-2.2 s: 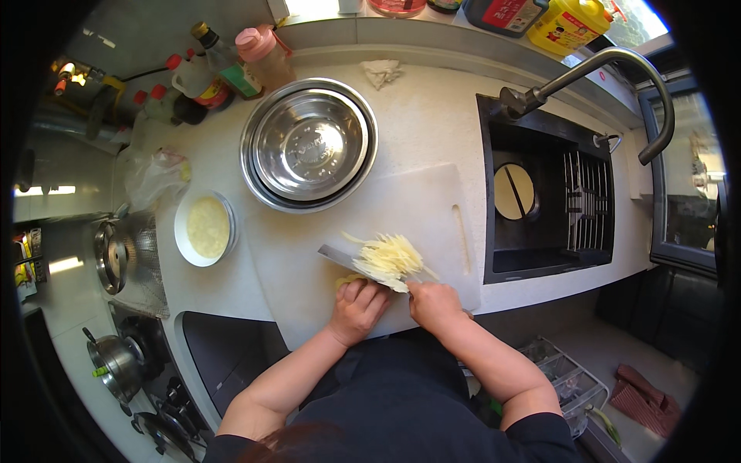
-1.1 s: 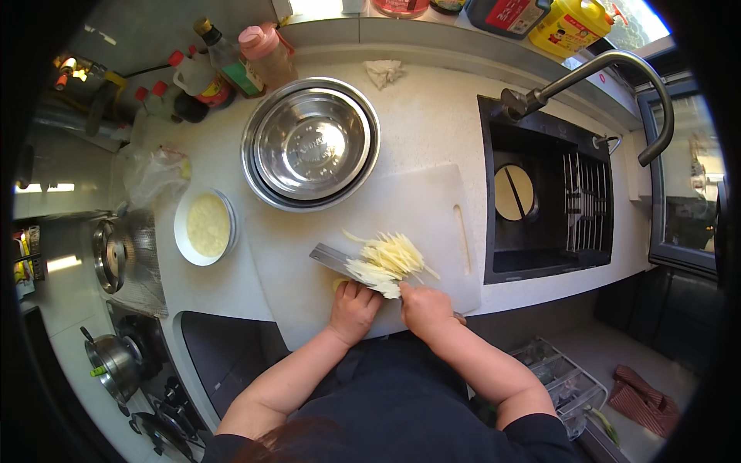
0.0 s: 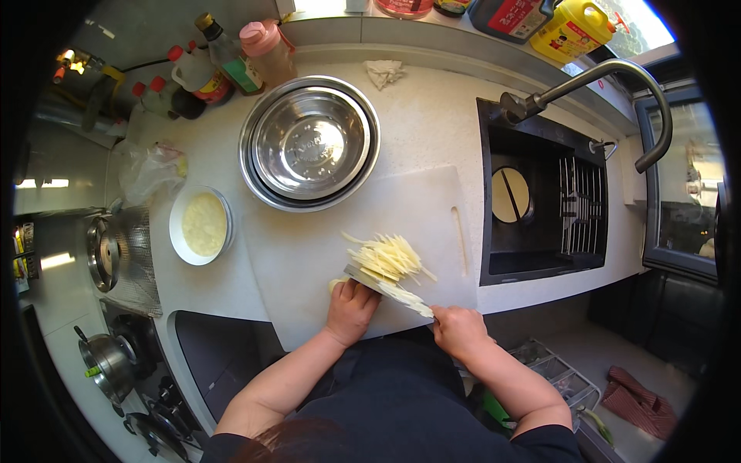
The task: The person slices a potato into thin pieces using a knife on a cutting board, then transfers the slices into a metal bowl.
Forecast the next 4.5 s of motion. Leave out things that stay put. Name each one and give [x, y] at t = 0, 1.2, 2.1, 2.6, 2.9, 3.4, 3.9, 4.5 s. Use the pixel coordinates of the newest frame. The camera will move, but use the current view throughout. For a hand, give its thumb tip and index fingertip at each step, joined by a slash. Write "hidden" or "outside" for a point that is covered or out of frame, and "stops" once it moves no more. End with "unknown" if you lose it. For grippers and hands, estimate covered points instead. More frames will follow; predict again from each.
steel kitchen knife: [399, 297] [390, 296] [393, 299] [389, 296] [379, 288] [398, 300] [389, 296] [375, 278]
right hand: [437, 322]/[436, 317] [428, 324]/[426, 310] [432, 324]/[433, 317] [429, 322]/[426, 313] [416, 314]/[417, 311] [434, 323]/[431, 316] [427, 321]/[425, 314] [410, 305]/[405, 296]

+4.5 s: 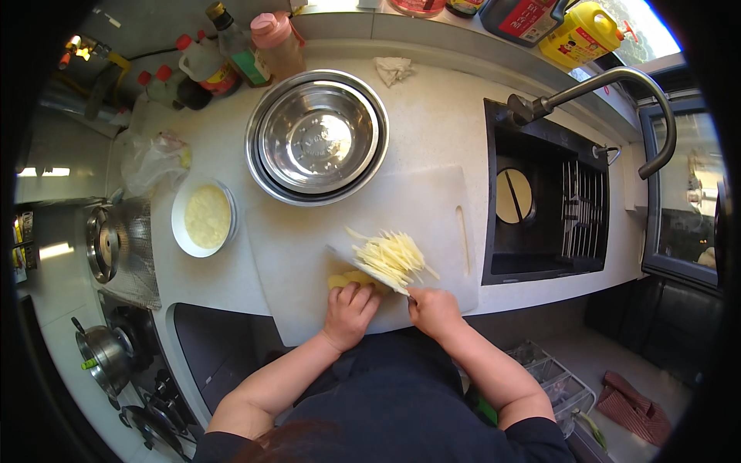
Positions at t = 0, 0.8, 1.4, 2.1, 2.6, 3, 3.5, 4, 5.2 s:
steel kitchen knife: [379, 275] [370, 281] [375, 284] [364, 279] [390, 296] [377, 285] [367, 279] [388, 273] [417, 298]
stack of potato slices: [350, 280] [341, 283] [340, 282] [341, 284] [343, 284] [342, 283] [342, 284] [360, 308] [360, 308]
pile of potato strips: [391, 253] [391, 253] [391, 253] [391, 253] [391, 253] [391, 253] [391, 253] [391, 253] [408, 258]
left hand: [372, 306]/[379, 295] [371, 306]/[377, 296] [371, 305]/[376, 297] [370, 306]/[373, 296] [371, 304]/[377, 295] [369, 304]/[375, 294] [369, 306]/[374, 296] [336, 281]/[333, 276] [413, 273]/[417, 267]
right hand: [413, 303]/[408, 294] [407, 307]/[408, 302] [411, 309]/[412, 306] [400, 304]/[400, 303] [427, 324]/[427, 322] [412, 312]/[412, 310] [402, 307]/[402, 308] [425, 298]/[423, 291] [457, 304]/[455, 291]

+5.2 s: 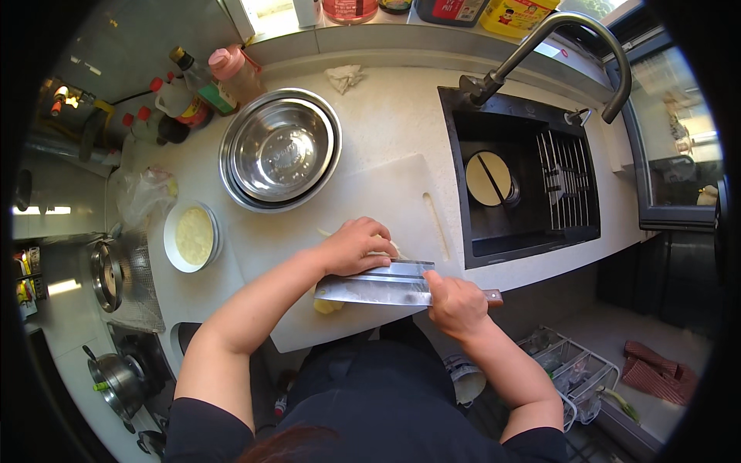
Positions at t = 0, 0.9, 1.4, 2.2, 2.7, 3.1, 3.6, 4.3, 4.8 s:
steel kitchen knife: [391, 286] [410, 310] [408, 308] [402, 305] [393, 307] [393, 299] [386, 304] stops
stack of potato slices: [330, 304] [330, 284] [327, 282] [325, 283] stops
left hand: [386, 263]/[390, 257] [341, 303]/[342, 294] [342, 302]/[344, 292] [342, 302]/[345, 292] [339, 303]/[344, 294] [340, 304]/[347, 293] stops
right hand: [434, 287]/[428, 273] [446, 325]/[447, 322] [444, 328]/[446, 326] [440, 326]/[443, 323] [424, 328]/[426, 327] [427, 325]/[429, 322] [418, 329]/[421, 327] stops

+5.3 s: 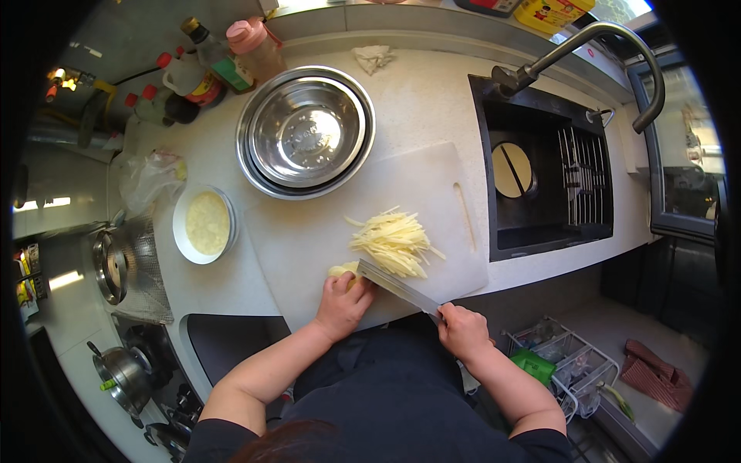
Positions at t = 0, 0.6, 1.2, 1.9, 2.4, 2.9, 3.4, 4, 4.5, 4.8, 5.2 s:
steel kitchen knife: [408, 294] [413, 295] [408, 298] [399, 297] [393, 290] [380, 280] [371, 276] [391, 296] [383, 277] [384, 289] [374, 281]
right hand: [441, 317]/[444, 316] [445, 318]/[448, 315] [439, 322]/[442, 321] [435, 324]/[438, 321] [428, 317]/[429, 313] [416, 309]/[417, 305] [409, 304]/[410, 300] [428, 322]/[430, 320] [416, 305]/[418, 302] [422, 316]/[424, 313] [411, 306]/[413, 304]

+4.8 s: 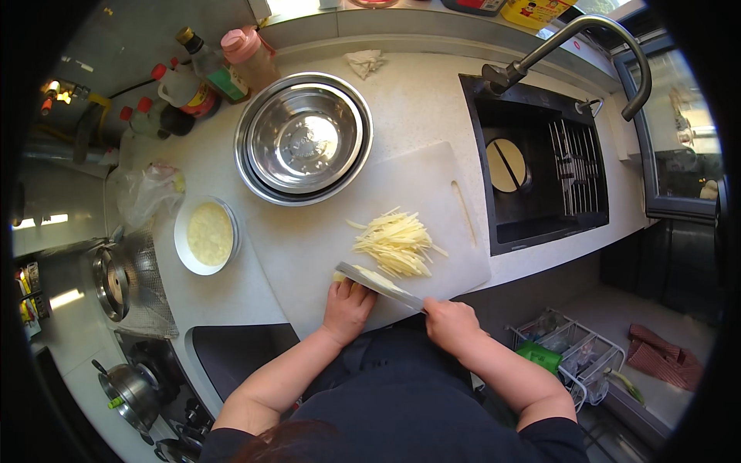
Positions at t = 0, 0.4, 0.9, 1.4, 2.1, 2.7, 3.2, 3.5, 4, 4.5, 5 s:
steel kitchen knife: [389, 289] [378, 282] [369, 276] [370, 276] [370, 275] [377, 289] [392, 298] [369, 281] [388, 294] [388, 296] [369, 286]
stack of potato slices: [344, 278] [343, 277] [343, 278] [361, 288] [356, 285] [351, 288] [345, 282] [352, 284] hidden hidden hidden
left hand: [368, 300]/[375, 288] [369, 300]/[374, 287] [369, 303]/[372, 289] [362, 308]/[353, 278] [352, 302]/[358, 294] [360, 302]/[366, 288] stops
right hand: [429, 314]/[430, 311] [417, 305]/[419, 302] [408, 300]/[408, 296] [409, 298]/[409, 294] [409, 296]/[410, 293] [419, 310]/[421, 307] [429, 320]/[434, 319] [411, 306]/[412, 303] [427, 317]/[428, 313] [428, 318]/[430, 315] [413, 308]/[414, 305]

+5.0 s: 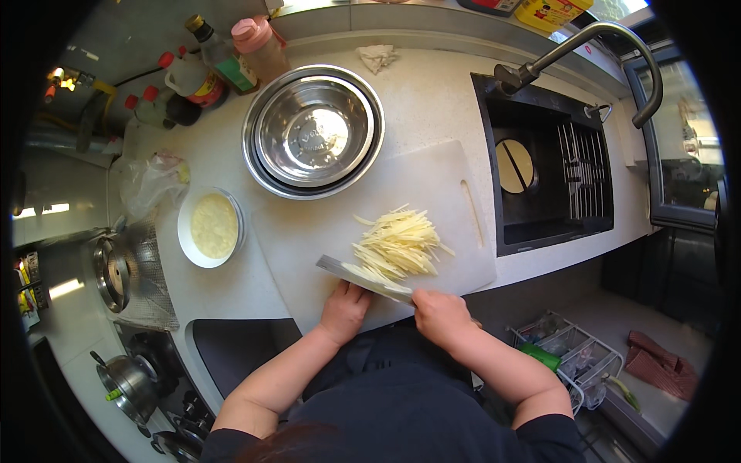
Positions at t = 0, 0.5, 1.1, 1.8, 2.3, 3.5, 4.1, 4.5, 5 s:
steel kitchen knife: [375, 284] [364, 273] [382, 286] [379, 283] [358, 275] [365, 277] [385, 290] [370, 277] [355, 277]
right hand: [418, 306]/[420, 303] [405, 290]/[406, 288] [429, 305]/[431, 302] [424, 299]/[425, 295] [407, 290]/[406, 289] [412, 291]/[412, 288] [432, 306]/[432, 302] [416, 296]/[416, 291] [405, 293]/[405, 290]

